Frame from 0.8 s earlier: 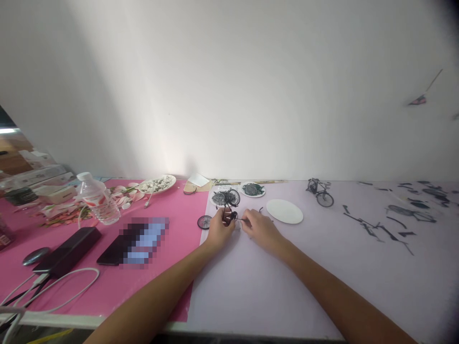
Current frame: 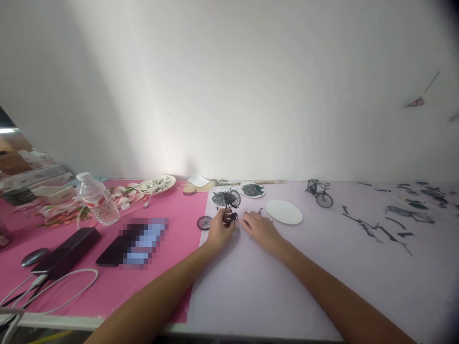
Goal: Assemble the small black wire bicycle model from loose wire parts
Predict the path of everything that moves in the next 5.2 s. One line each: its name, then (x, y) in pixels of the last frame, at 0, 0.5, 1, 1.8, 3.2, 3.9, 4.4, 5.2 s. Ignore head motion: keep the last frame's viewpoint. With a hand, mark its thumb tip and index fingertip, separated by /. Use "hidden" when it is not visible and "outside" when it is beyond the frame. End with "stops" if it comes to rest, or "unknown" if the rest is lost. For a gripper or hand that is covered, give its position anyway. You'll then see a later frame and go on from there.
right hand: (242, 221)/(247, 226) (242, 220)/(244, 220) (243, 221)/(245, 222) (242, 221)/(245, 223) (242, 221)/(244, 223) (242, 221)/(245, 223) (244, 218)/(247, 221) (252, 208)/(255, 220)

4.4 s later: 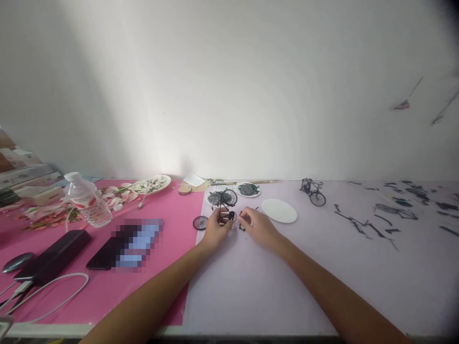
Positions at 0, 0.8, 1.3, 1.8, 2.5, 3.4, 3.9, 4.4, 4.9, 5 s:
partly assembled black wire bicycle model: (225, 208) (226, 208) (219, 201) (218, 202) (222, 206) (229, 208) (232, 209) (224, 202) (211, 194) (210, 195)
left hand: (235, 220)/(229, 211) (236, 215)/(231, 216) (227, 207)/(222, 208) (229, 208)/(222, 209) (230, 214)/(226, 212) (233, 220)/(235, 214) (239, 224)/(236, 217) (231, 215)/(227, 207) (217, 204)/(213, 199) (216, 205)/(212, 199)
right hand: (241, 217)/(243, 220) (248, 208)/(251, 219) (245, 220)/(247, 221) (244, 222)/(247, 222) (240, 216)/(249, 218) (236, 221)/(247, 223) (239, 218)/(241, 218) (247, 211)/(241, 215) (230, 230)/(226, 231) (229, 231)/(224, 231)

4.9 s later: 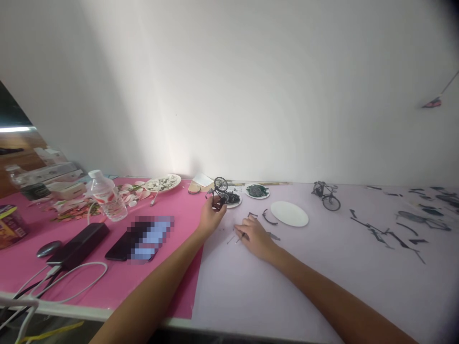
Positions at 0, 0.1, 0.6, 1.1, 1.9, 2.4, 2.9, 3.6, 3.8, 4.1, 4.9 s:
partly assembled black wire bicycle model: (219, 194) (219, 195) (221, 197) (224, 198) (227, 201) (236, 207) stops
left hand: (225, 205)/(222, 199) (225, 205)/(221, 200) (228, 208)/(224, 203) (231, 210)/(226, 204) (233, 213)/(230, 207) (246, 218)/(241, 213) (248, 222)/(244, 217) stops
right hand: (238, 231)/(234, 231) (237, 232)/(232, 231) (239, 233)/(232, 235) (235, 236)/(236, 241) (238, 230)/(237, 232) (251, 214)/(248, 216) (249, 216)/(245, 217) stops

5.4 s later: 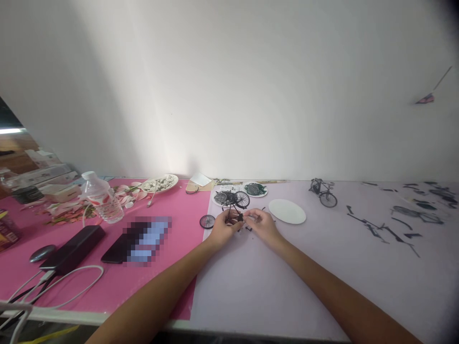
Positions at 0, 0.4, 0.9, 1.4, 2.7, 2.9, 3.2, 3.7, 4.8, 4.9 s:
right hand: (245, 217)/(244, 216) (245, 217)/(244, 216) (244, 217)/(244, 216) (245, 218)/(244, 216) (251, 211)/(252, 205) unknown

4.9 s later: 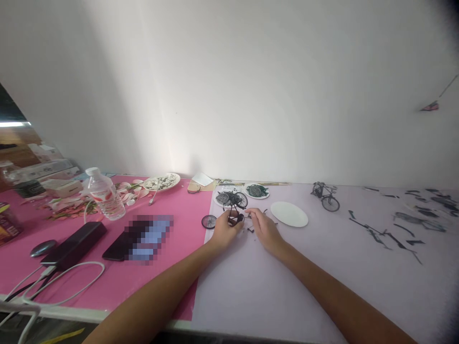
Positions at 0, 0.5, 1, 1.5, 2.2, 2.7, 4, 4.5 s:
right hand: (253, 214)/(246, 212) (250, 218)/(246, 212) (253, 216)/(246, 214) (250, 218)/(247, 211) (250, 219)/(247, 211) (251, 218)/(247, 212) (249, 218)/(250, 220) (249, 217)/(252, 223)

